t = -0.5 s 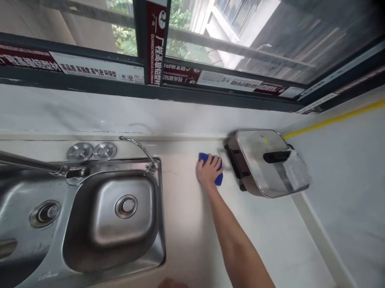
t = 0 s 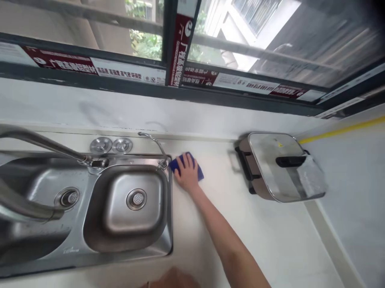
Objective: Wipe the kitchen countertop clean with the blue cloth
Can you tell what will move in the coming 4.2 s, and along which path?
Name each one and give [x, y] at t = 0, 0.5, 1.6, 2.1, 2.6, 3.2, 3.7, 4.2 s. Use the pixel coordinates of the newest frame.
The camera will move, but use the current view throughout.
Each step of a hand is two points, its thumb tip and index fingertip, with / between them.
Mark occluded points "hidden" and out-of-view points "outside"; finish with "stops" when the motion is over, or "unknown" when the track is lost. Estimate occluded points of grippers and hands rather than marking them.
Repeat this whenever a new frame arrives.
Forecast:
blue cloth: [186, 166] [187, 225] outside outside outside outside outside outside
right hand: [176, 170]/[177, 157] [176, 234]/[173, 216] outside outside outside outside outside outside

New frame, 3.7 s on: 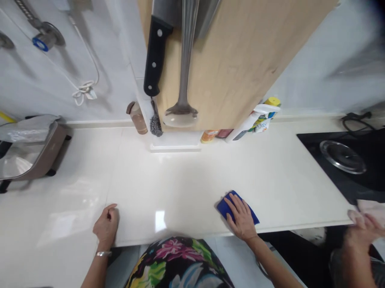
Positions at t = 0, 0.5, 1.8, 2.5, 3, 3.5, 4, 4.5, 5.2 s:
blue cloth: [237, 210] [236, 160] [212, 161] [180, 167] [149, 171] [151, 207] [196, 224] [216, 220] [172, 180]
left hand: [111, 210]/[113, 206] [111, 208]/[111, 207] [110, 211]/[113, 209] [108, 221]/[114, 214] [81, 216]/[87, 209] [84, 211]/[89, 205] [84, 208]/[88, 203] [83, 209]/[89, 204] [96, 223]/[99, 219]
right hand: [228, 213]/[226, 198] [228, 157]/[234, 150] [203, 157]/[210, 150] [169, 163]/[178, 155] [138, 172]/[143, 161] [142, 213]/[143, 197] [188, 229]/[187, 213] [206, 212]/[213, 201] [164, 182]/[167, 170]

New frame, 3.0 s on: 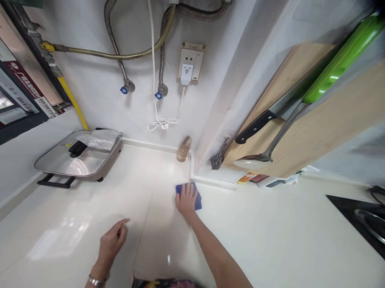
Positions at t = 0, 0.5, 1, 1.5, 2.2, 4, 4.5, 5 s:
blue cloth: [188, 196] [192, 237] [242, 273] [264, 274] [212, 212] [270, 199] [295, 215] [293, 254]
left hand: [123, 228]/[126, 222] [124, 223]/[127, 217] [126, 219]/[128, 215] [126, 221]/[128, 216] [136, 241]/[135, 237] unknown
right hand: [178, 195]/[184, 185] [181, 243]/[183, 223] [231, 277]/[232, 255] [249, 261]/[258, 249] [203, 212]/[206, 200] [261, 196]/[268, 190] [286, 207]/[293, 204] [280, 242]/[291, 238]

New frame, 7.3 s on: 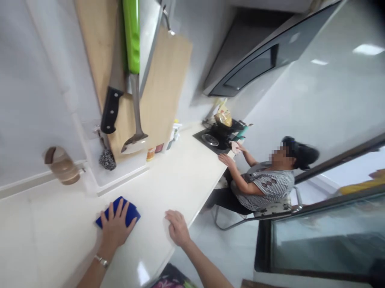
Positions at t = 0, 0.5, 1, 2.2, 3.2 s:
blue cloth: [119, 214] hidden hidden [86, 253] [80, 212]

